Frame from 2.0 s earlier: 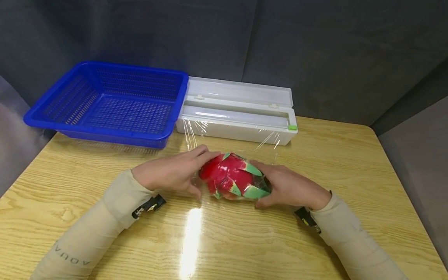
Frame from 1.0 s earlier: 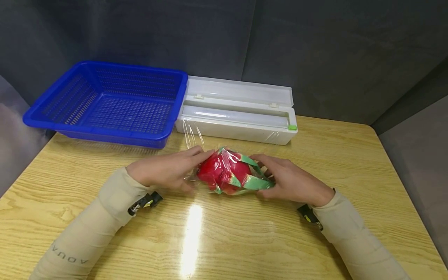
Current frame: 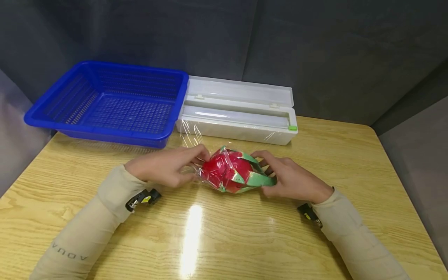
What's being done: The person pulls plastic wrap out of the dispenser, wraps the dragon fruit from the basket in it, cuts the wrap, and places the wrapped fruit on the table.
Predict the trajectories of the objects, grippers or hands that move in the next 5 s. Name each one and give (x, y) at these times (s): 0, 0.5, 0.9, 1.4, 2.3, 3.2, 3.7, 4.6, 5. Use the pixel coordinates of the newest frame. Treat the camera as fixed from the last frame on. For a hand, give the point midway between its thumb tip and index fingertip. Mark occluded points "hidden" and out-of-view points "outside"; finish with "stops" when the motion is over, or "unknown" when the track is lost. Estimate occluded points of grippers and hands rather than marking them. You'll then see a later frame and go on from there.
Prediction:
left hand: (210, 169) (211, 166) (210, 164) (213, 161) (214, 157) (215, 155) (228, 160) (223, 164) (223, 165)

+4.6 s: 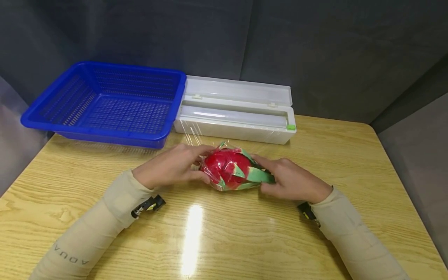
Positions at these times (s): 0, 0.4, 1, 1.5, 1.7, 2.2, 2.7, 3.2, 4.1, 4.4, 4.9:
red and green dragon fruit: (232, 170) (233, 170) (233, 171) (233, 174) (233, 174) (232, 176) (231, 177) (231, 178) (232, 180) stops
left hand: (221, 164) (221, 165) (221, 167) (221, 168) (221, 169) (218, 173) (217, 176) (218, 176) (217, 178) (218, 179) (219, 182)

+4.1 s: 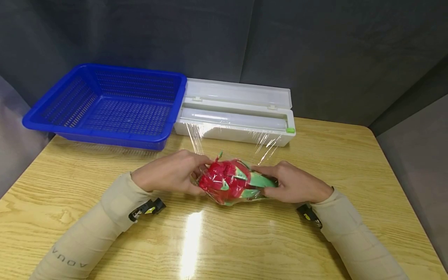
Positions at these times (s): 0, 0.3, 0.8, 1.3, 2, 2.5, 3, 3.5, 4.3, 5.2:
red and green dragon fruit: (232, 182) (232, 183) (232, 184) (233, 184) (233, 186) (233, 187) (234, 189) stops
left hand: (217, 180) (217, 181) (218, 183) (218, 184) (218, 185) (219, 188) (218, 189) (217, 191) stops
right hand: (262, 178) (262, 179) (262, 180) (261, 181) (262, 182) (261, 184) stops

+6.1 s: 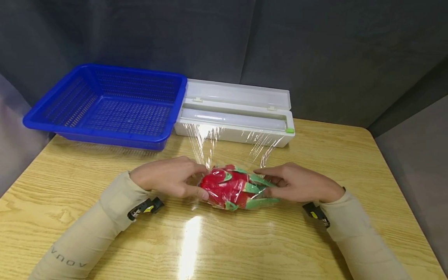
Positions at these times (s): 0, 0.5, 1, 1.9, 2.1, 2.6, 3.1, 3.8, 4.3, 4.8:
red and green dragon fruit: (233, 188) (233, 188) (232, 187) (230, 186) (231, 186) (231, 184) (232, 181) stops
left hand: (217, 187) (217, 188) (217, 188) (213, 190) (214, 189) (215, 187) (217, 182) (225, 176) stops
right hand: (265, 181) (266, 181) (249, 190) (244, 186) (245, 184) (245, 182) (246, 182) stops

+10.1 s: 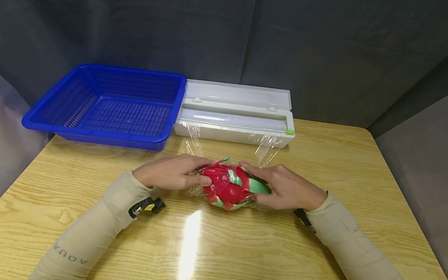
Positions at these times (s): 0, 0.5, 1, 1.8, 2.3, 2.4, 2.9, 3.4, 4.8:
red and green dragon fruit: (232, 186) (233, 187) (233, 188) (233, 182) (234, 179) (234, 178) (234, 173) (234, 172) (236, 165)
clear plastic wrap sheet: (231, 149) (231, 150) (231, 151) (231, 148) (231, 147) (231, 147) (231, 145) (231, 144) (232, 140)
left hand: (222, 173) (222, 175) (223, 174) (223, 169) (225, 162) (225, 162) (223, 159) (222, 156) (222, 155)
right hand: (253, 179) (252, 180) (252, 181) (251, 175) (251, 174) (251, 173) (253, 171) (253, 171) (254, 168)

